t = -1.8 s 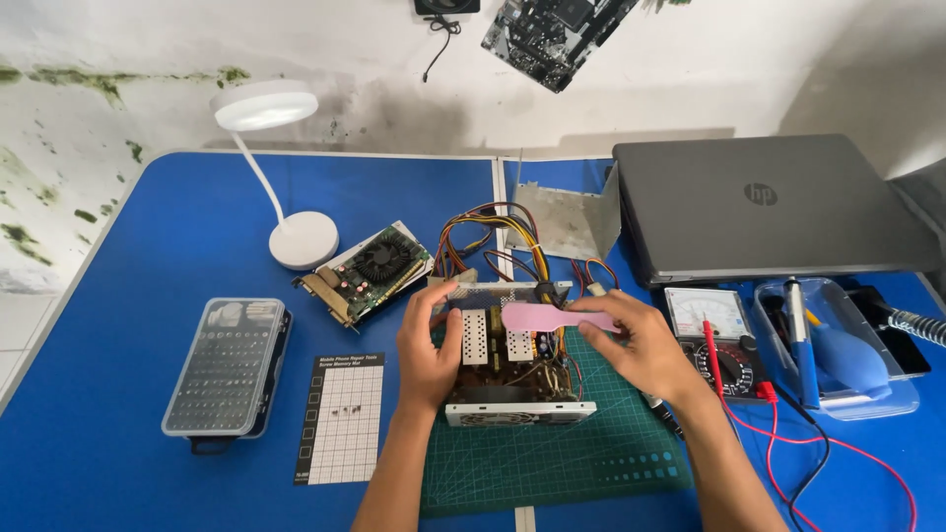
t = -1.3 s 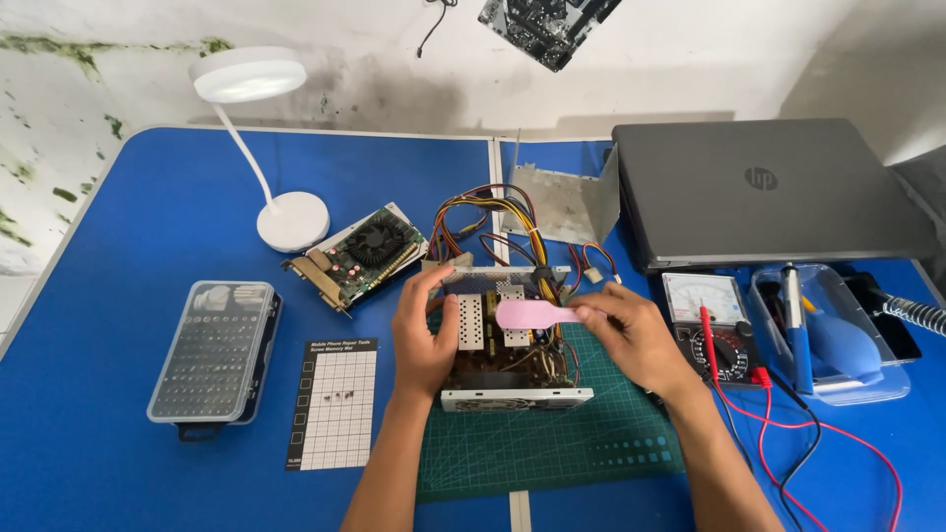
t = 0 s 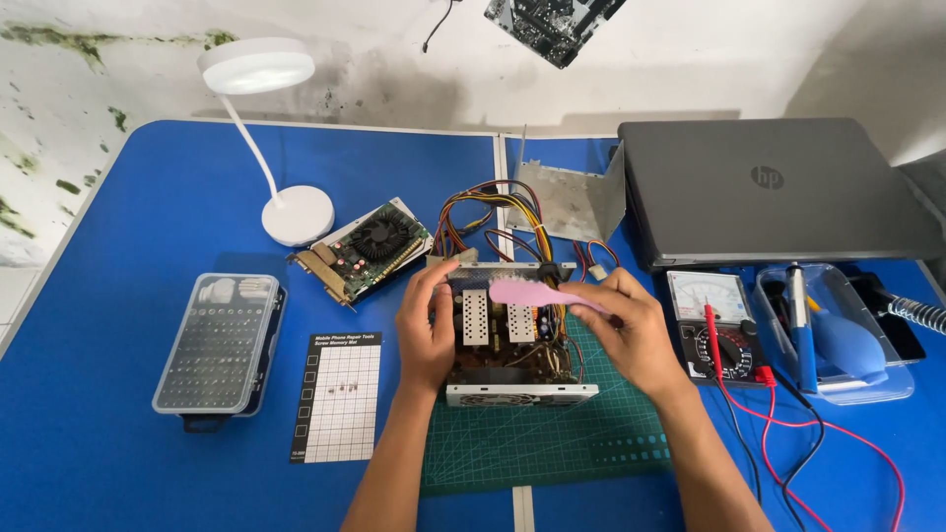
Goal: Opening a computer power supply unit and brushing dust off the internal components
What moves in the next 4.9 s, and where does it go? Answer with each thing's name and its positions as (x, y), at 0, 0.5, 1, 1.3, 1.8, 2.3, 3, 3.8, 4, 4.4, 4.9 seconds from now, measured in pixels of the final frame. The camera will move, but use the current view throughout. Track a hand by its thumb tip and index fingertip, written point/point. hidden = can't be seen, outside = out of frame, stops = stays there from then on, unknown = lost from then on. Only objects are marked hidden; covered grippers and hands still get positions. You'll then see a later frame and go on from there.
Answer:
pink cleaning brush: (544, 296) (540, 284) (550, 298) (559, 302) (555, 312) (556, 303) (552, 298) (546, 293) (544, 305) (553, 294) (549, 309)
right hand: (572, 310)/(561, 287) (565, 300)/(555, 278) (570, 318)/(572, 299) (579, 318)/(574, 302) (577, 323)/(572, 308) (579, 316)/(574, 302) (585, 311)/(569, 288) (584, 312)/(564, 289) (581, 315)/(561, 297) (588, 311)/(571, 291) (586, 314)/(565, 299)

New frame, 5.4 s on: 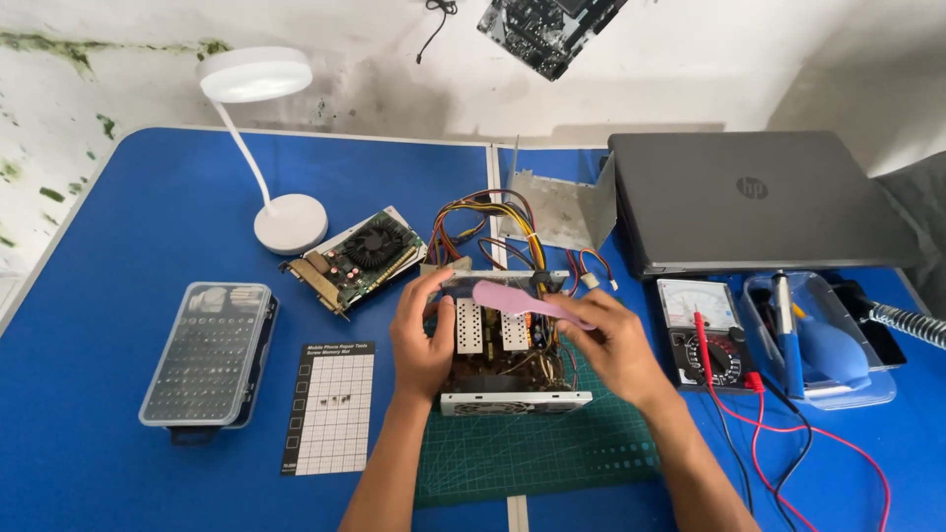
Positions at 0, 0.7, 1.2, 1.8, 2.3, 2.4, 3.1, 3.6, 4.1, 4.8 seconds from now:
pink cleaning brush: (529, 304) (523, 309) (515, 325) (515, 319) (539, 284) (524, 288) (511, 292) (521, 285) (512, 298) (501, 275)
right hand: (560, 326)/(547, 303) (547, 333)/(539, 308) (546, 334)/(529, 310) (545, 334)/(532, 310) (567, 309)/(563, 286) (554, 317)/(550, 294) (542, 317)/(535, 294) (552, 311)/(546, 288) (546, 314)/(539, 292) (543, 287)/(528, 273)

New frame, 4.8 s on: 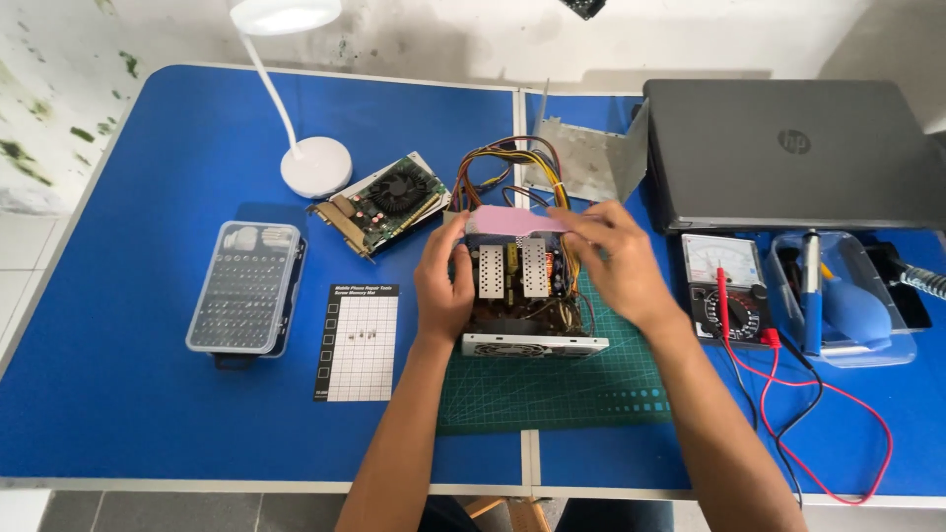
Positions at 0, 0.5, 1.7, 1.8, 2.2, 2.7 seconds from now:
pink cleaning brush: (526, 222) (532, 218) (536, 224) (546, 219) (541, 225) (542, 227)

